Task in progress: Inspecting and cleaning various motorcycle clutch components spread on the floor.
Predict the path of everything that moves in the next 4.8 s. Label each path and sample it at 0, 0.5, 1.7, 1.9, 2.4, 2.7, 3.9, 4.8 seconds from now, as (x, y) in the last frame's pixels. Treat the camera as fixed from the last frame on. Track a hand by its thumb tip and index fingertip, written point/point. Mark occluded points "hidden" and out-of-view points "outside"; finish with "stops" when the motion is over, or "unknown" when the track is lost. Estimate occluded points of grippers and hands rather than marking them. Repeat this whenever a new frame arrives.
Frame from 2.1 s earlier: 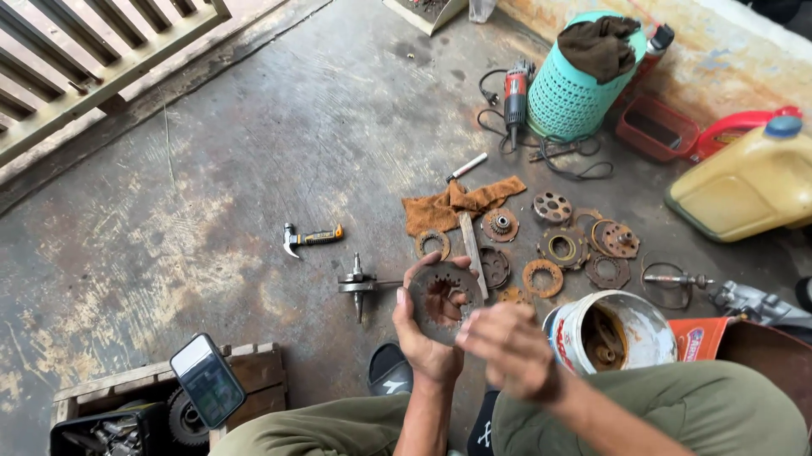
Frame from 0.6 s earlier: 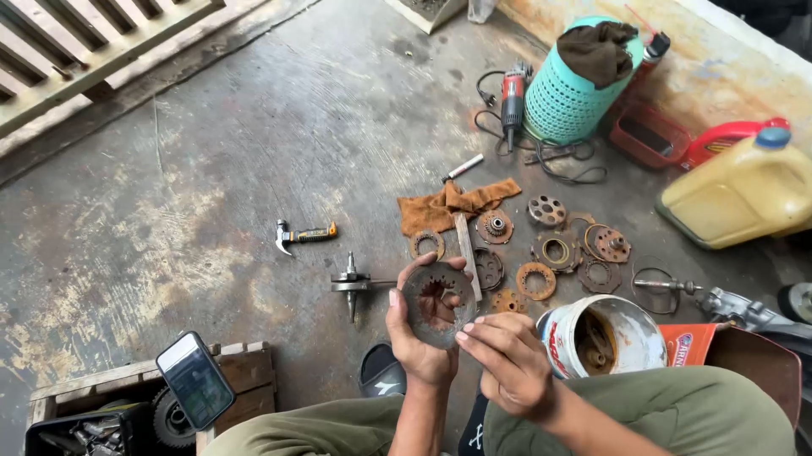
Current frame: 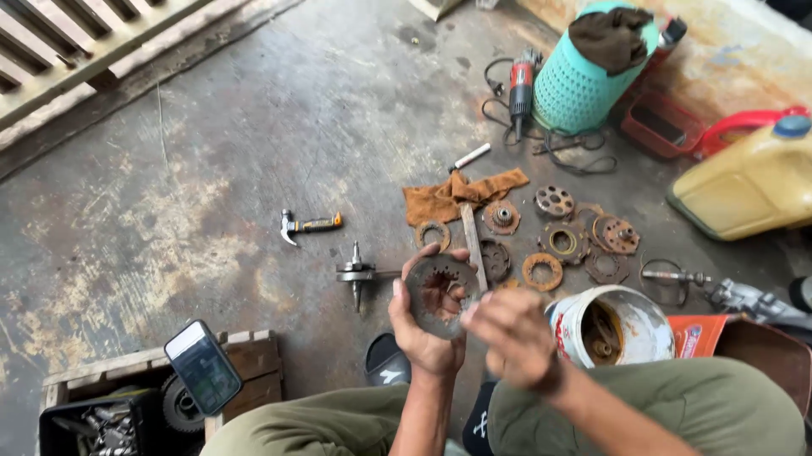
small folded piece of sandpaper: (468, 308) (467, 311) (473, 306) (474, 305) (472, 312) (478, 308) (499, 292) (465, 307)
left hand: (396, 284)/(435, 245) (395, 285)/(434, 247) (398, 277)/(441, 244) (399, 279)/(438, 247) (398, 283)/(432, 244) (395, 284)/(428, 244) (398, 275)/(424, 231) (400, 277)/(429, 242)
right hand: (483, 328)/(465, 317) (481, 347)/(461, 323) (499, 315)/(479, 303) (493, 321)/(474, 310) (483, 328)/(469, 319) (492, 318)/(473, 310) (489, 311)/(507, 277) (480, 321)/(459, 313)

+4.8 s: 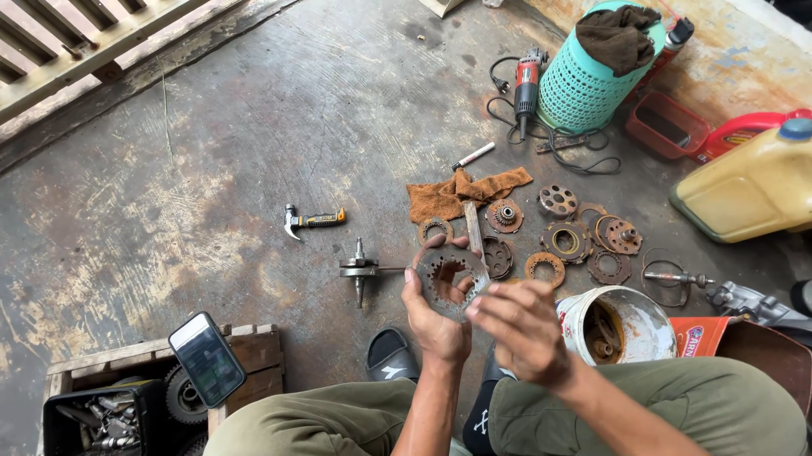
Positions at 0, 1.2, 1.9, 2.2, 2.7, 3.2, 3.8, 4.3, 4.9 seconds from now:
small folded piece of sandpaper: (473, 304) (488, 290) (477, 302) (475, 298) (475, 300) (477, 301) (477, 305) (473, 311) (477, 299)
left hand: (409, 273)/(439, 238) (409, 270)/(442, 233) (407, 271)/(444, 236) (405, 272)/(442, 239) (406, 271)/(442, 237) (409, 272)/(449, 240) (409, 270)/(450, 240) (405, 269)/(453, 240) (409, 265)/(456, 238)
right hand: (488, 318)/(467, 310) (489, 317)/(487, 311) (478, 332)/(471, 317) (473, 334)/(467, 319) (472, 337)/(467, 318) (482, 330)/(472, 315) (481, 331)/(473, 320) (476, 343)/(468, 329) (483, 319)/(475, 305)

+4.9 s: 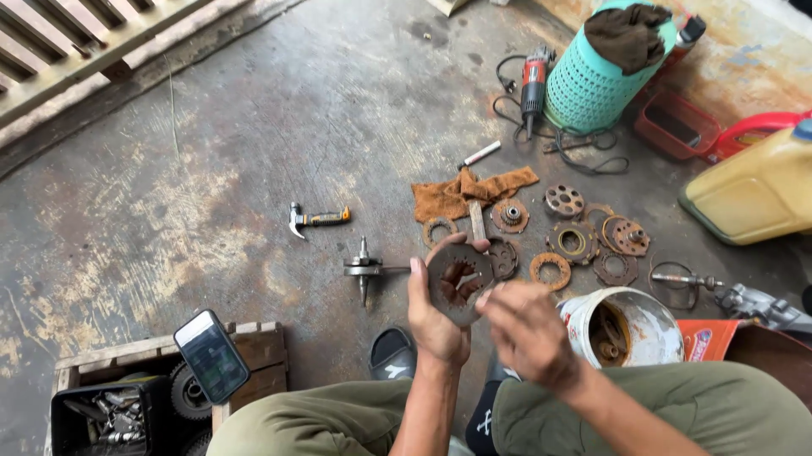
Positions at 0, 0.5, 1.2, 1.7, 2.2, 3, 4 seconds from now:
small folded piece of sandpaper: (480, 298) (481, 302) (483, 309) (551, 253) (484, 305) (494, 292) (482, 311)
right hand: (486, 317)/(478, 303) (508, 304)/(496, 300) (487, 322)/(477, 319) (556, 271)/(546, 266) (484, 333)/(477, 320) (499, 307)/(489, 301) (491, 330)/(477, 322)

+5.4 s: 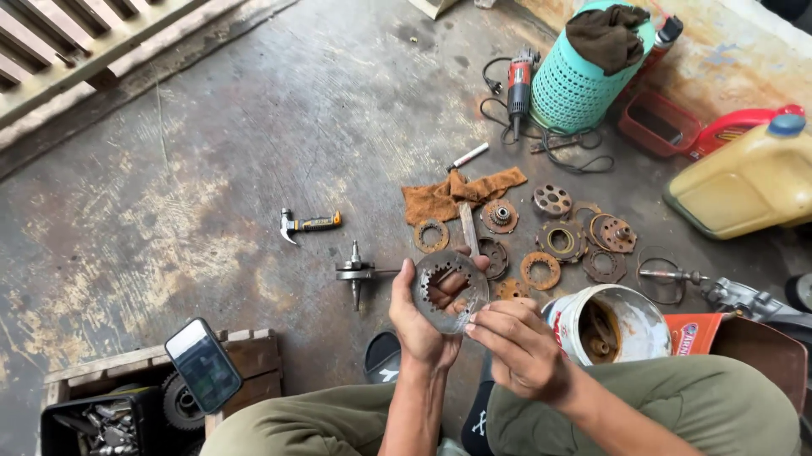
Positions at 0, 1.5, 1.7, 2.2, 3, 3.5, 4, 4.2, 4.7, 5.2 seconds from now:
small folded piece of sandpaper: (476, 313) (513, 281) (511, 282) (477, 303) (474, 331) (486, 308) (482, 313) (523, 287) (511, 289) (511, 293)
left hand: (400, 265)/(461, 247) (399, 262)/(443, 230) (402, 260)/(447, 231) (409, 267)/(457, 240) (407, 274)/(449, 243) (411, 272)/(455, 243) (412, 270)/(458, 240) stops
right hand: (488, 341)/(467, 332) (510, 287)/(512, 260) (502, 292)/(503, 260) (492, 318)/(477, 305) (484, 337)/(460, 333) (491, 328)/(471, 331) (491, 334)/(468, 338) (531, 283)/(517, 287) (510, 294)/(510, 268) (510, 288)/(509, 262)

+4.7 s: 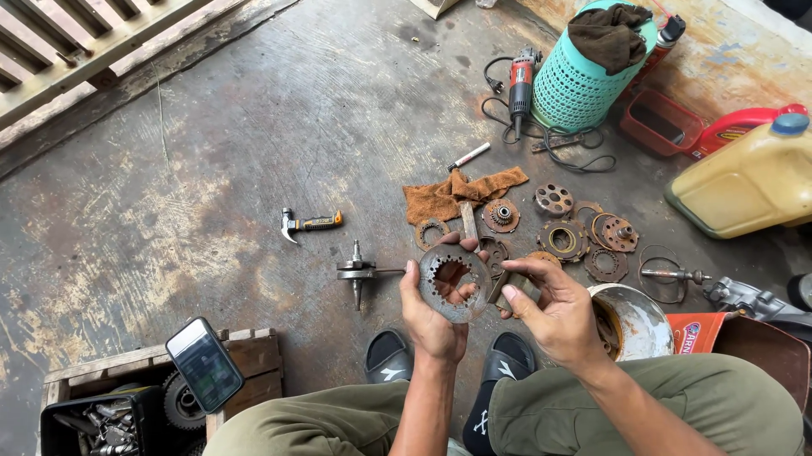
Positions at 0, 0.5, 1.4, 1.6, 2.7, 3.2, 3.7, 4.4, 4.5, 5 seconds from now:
small folded piece of sandpaper: (510, 288) (511, 292) (516, 290) (515, 285) (523, 257) (499, 295) (501, 298) (483, 292) (476, 300) (472, 299)
right hand: (509, 293)/(509, 266) (509, 286)/(508, 260) (521, 272)/(535, 264) (524, 272)/(544, 272) (533, 267)/(537, 265) (499, 295)/(518, 294) (496, 297)/(494, 293) (492, 304)/(482, 300) (483, 330)/(469, 313) (492, 320)/(461, 308)

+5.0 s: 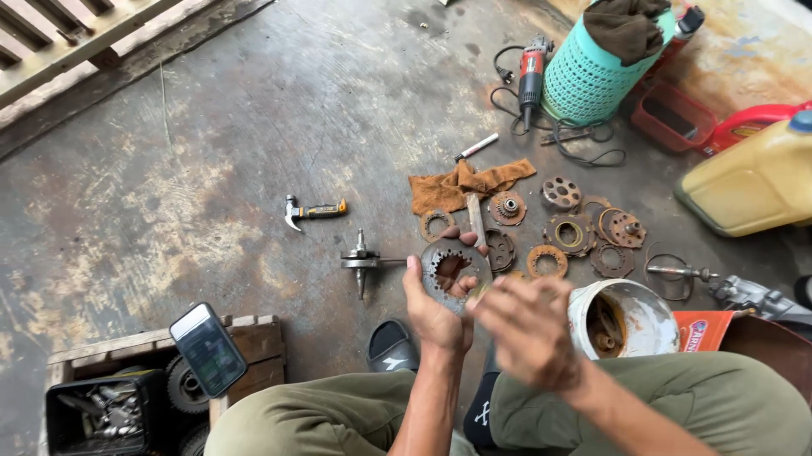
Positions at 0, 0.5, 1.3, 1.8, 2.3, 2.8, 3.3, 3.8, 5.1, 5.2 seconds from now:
small folded piece of sandpaper: (480, 295) (496, 283) (490, 293) (496, 287) (488, 304) (480, 303) (490, 299) (489, 294) (490, 294) (484, 300)
left hand: (409, 258)/(452, 229) (408, 258)/(458, 230) (418, 261)/(466, 233) (419, 259)/(468, 233) (417, 260)/(466, 231) (420, 256)/(469, 230) (426, 261)/(471, 232) (421, 265)/(466, 233) (413, 261)/(462, 231) (421, 263)/(464, 230)
right hand: (500, 316)/(468, 305) (508, 295)/(487, 289) (508, 311)/(478, 303) (510, 297)/(491, 289) (504, 308)/(487, 295) (490, 333)/(474, 316) (507, 321)/(488, 303) (509, 305)/(491, 292) (511, 302)/(490, 288) (498, 331)/(479, 311)

